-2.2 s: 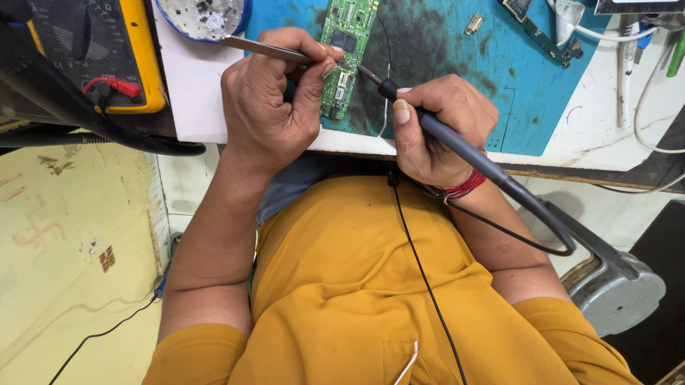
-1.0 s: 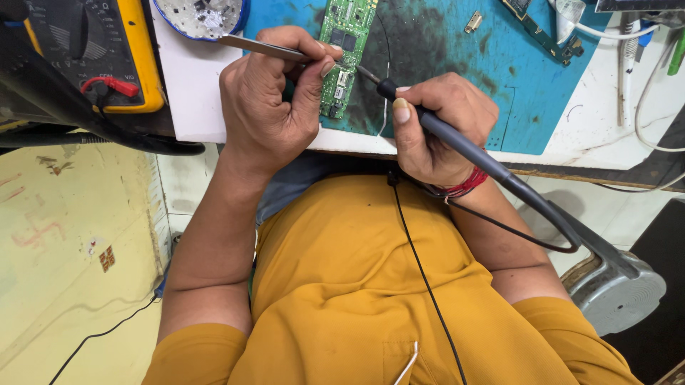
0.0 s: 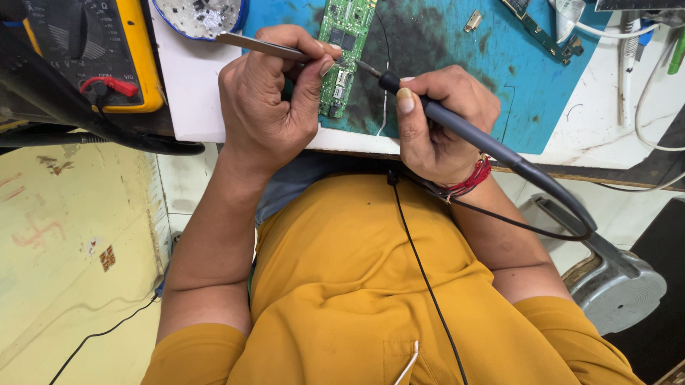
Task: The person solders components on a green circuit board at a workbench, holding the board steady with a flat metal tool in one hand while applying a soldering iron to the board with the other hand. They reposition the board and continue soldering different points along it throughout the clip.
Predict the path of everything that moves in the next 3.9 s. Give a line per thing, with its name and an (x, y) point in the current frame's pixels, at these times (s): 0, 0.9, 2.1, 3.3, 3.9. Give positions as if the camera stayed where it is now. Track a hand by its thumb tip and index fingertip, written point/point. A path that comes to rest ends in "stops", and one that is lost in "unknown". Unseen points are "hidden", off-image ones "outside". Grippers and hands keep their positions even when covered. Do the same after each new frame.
grey soldering iron: (449, 120) (449, 124) (458, 107) (463, 98) (467, 97)
right hand: (405, 89)/(416, 90) (402, 88)/(414, 91) (412, 77)/(420, 73) (417, 68)/(421, 67) (419, 70)/(423, 72)

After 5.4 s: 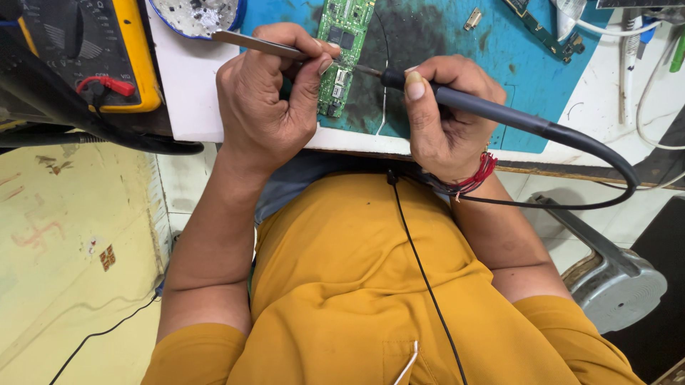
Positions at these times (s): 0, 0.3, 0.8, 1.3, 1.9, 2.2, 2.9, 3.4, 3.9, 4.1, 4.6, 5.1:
green circuit board: (340, 45) (340, 44) (337, 41) (348, 39) (353, 42) (347, 44) (344, 58) (343, 58) (343, 58) (343, 58) (334, 67) (337, 66)
flat metal tweezers: (276, 49) (277, 47) (268, 86) (301, 107) (255, 92) (243, 90) (277, 39) (288, 41) (287, 40) (268, 37) (245, 45) (269, 41)
grey soldering iron: (462, 102) (480, 93) (506, 125) (460, 146) (410, 129) (385, 115) (472, 116) (464, 113) (476, 113) (442, 106) (394, 98) (463, 124)
left hand: (326, 50)/(312, 44) (325, 49)/(312, 41) (306, 92)/(294, 80) (334, 113)/(321, 103) (301, 84)/(282, 70) (290, 79)/(274, 62) (329, 42)/(317, 34) (335, 43)/(325, 37) (334, 42)/(324, 32) (319, 38)/(304, 29) (294, 44)/(275, 37) (319, 41)/(308, 35)
right hand: (412, 75)/(419, 78) (436, 71)/(435, 71) (476, 93)/(483, 86) (438, 102)/(455, 102) (375, 117)/(393, 83) (348, 113)/(365, 71) (427, 83)/(436, 74) (420, 80)/(428, 76) (431, 79)/(438, 74) (397, 88)/(420, 53) (369, 100)/(372, 49) (414, 94)/(426, 76)

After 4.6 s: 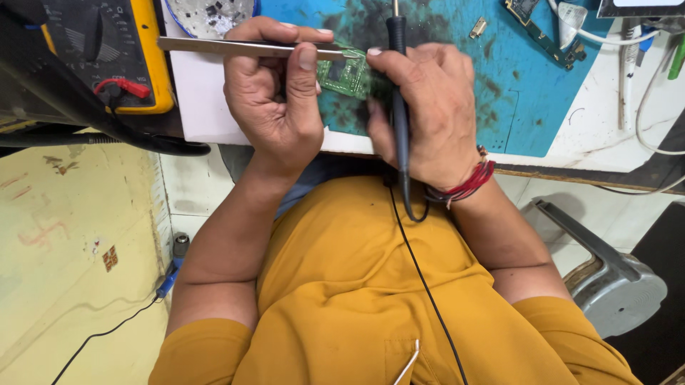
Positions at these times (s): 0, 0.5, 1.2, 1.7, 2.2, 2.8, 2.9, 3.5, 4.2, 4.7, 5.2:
green circuit board: (342, 72) (345, 70) (347, 69) (348, 70) (348, 71) (348, 70) (348, 70) (348, 70) (348, 71) (355, 59) (355, 60)
flat metal tweezers: (257, 49) (280, 46) (287, 40) (291, 42) (292, 44) (292, 43) (291, 43) (292, 42) (292, 45) (285, 52) (296, 46)
grey soldering iron: (400, 102) (467, 128) (451, 128) (459, 127) (460, 127) (458, 128) (461, 127) (460, 129) (474, 131) (472, 117) (467, 116)
left hand: (304, 49)/(286, 42) (328, 46)/(317, 40) (331, 42)/(321, 41) (334, 43)/(324, 39) (335, 44)/(325, 39) (336, 45)/(326, 41) (336, 44)/(326, 42) (337, 44)/(325, 41) (336, 45)/(325, 41) (331, 49)/(315, 33) (340, 46)/(328, 38)
right hand: (375, 104)/(379, 54) (420, 99)/(431, 81) (401, 96)/(415, 90) (407, 96)/(423, 92) (410, 98)/(426, 97) (411, 98)/(423, 102) (413, 98)/(425, 102) (414, 98)/(424, 103) (430, 104)/(437, 108) (429, 84)/(432, 89) (421, 85)/(425, 88)

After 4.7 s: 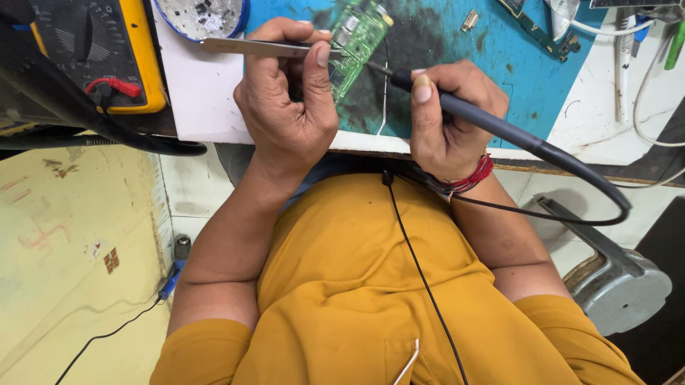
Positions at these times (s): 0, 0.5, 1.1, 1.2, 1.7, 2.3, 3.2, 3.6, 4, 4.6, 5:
flat metal tweezers: (276, 49) (287, 43) (290, 43) (289, 42) (288, 42) (286, 40) (279, 54) (293, 39) (296, 36) stops
grey soldering iron: (467, 111) (462, 111) (459, 116) (458, 116) (456, 116) (453, 122) (489, 113) (475, 110) (476, 106) (484, 96) (532, 108)
left hand: (323, 46)/(306, 29) (332, 42)/(320, 35) (335, 42)/(323, 39) (335, 42)/(323, 39) (334, 41)/(323, 41) (332, 41)/(323, 39) (322, 63)/(306, 52) (337, 50)/(325, 42) stops
right hand: (423, 79)/(425, 84) (414, 80)/(419, 83) (409, 84)/(416, 90) (409, 83)/(417, 87) (407, 84)/(415, 91) (400, 89)/(412, 97) (443, 84)/(445, 85) (427, 82)/(433, 87) (432, 78)/(435, 87) (440, 75)/(437, 85) (506, 77)/(508, 79)

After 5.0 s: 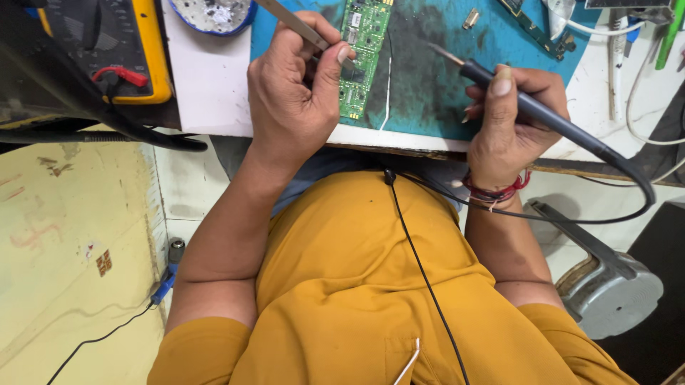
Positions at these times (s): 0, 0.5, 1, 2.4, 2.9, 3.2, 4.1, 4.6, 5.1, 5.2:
grey soldering iron: (530, 106) (510, 122) (452, 136) (474, 139) (472, 140) (469, 150) (463, 153) (467, 149) (464, 141) (469, 141)
left hand: (343, 43)/(331, 39) (340, 42)/(331, 37) (342, 42)/(332, 37) (352, 50)/(343, 46) stops
right hand: (504, 76)/(506, 78) (487, 84)/(496, 81) (422, 106)/(430, 83) (432, 112)/(436, 113) (428, 114)/(435, 116) (425, 119)/(433, 121) (419, 119)/(428, 124) (423, 116)/(430, 122) (420, 114)/(427, 118) (424, 111)/(433, 117)

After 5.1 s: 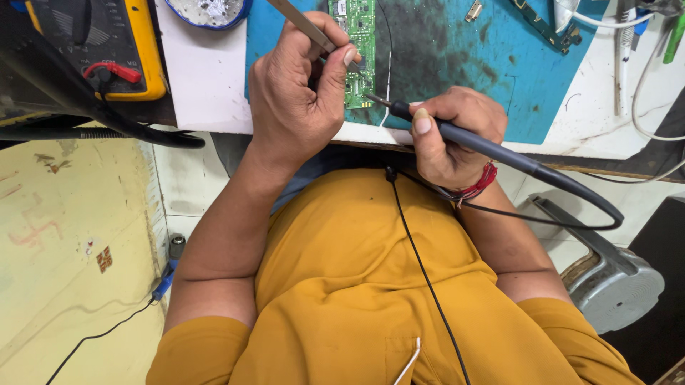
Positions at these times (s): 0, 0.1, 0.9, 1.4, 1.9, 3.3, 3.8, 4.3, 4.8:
grey soldering iron: (466, 138) (470, 138) (516, 123) (524, 121) (498, 140) (486, 112) (483, 112) (481, 112) (470, 138)
right hand: (421, 109)/(427, 114) (425, 106)/(433, 113) (485, 95)/(487, 86) (497, 78)/(501, 72) (467, 96)/(478, 97) (433, 89)/(436, 94) (431, 90)/(435, 95) (429, 90)/(434, 96) (419, 104)/(430, 109)

